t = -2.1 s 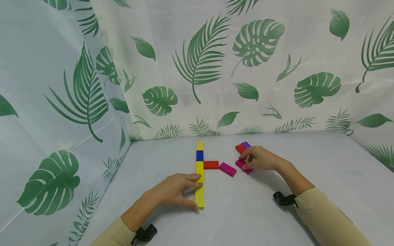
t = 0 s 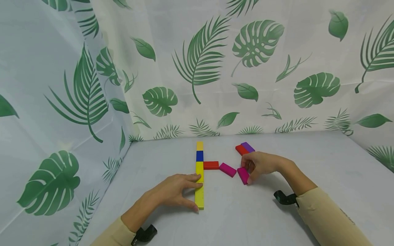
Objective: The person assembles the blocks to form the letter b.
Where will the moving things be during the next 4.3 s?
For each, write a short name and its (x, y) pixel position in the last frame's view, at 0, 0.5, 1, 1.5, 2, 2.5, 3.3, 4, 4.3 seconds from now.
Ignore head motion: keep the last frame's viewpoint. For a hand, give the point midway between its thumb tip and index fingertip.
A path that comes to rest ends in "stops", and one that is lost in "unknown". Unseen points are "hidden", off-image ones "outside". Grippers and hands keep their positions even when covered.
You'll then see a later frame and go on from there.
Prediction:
magenta block: (244, 176) (244, 180) (242, 181) (241, 181) (240, 182) stops
right hand: (254, 176) (254, 179) (253, 181) (252, 182) (250, 183) stops

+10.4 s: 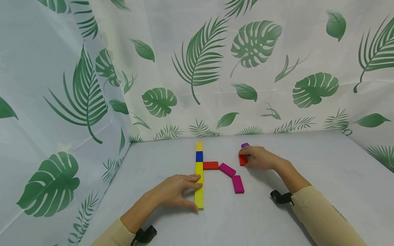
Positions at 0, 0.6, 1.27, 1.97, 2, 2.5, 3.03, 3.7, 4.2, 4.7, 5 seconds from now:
red block: (243, 160) (246, 164) (249, 170) (253, 179) (254, 181) (254, 188) (255, 190) (254, 194) (252, 198) (250, 200) (251, 202)
right hand: (252, 160) (255, 164) (257, 171) (263, 180) (263, 181) (264, 187) (265, 189) (266, 191) (264, 193) stops

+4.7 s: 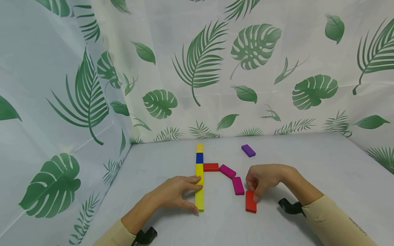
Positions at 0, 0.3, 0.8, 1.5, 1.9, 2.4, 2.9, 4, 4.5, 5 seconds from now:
red block: (251, 202) (251, 203) (250, 203) (248, 204) (245, 204) (243, 204) (242, 204) (240, 205) stops
right hand: (262, 196) (262, 196) (262, 197) (260, 198) (259, 199) (257, 199) (257, 199) (257, 200) (258, 203) (249, 201)

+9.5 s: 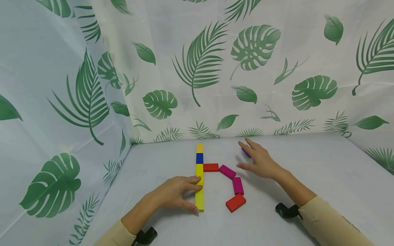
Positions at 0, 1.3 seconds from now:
right hand: (247, 154) (255, 146)

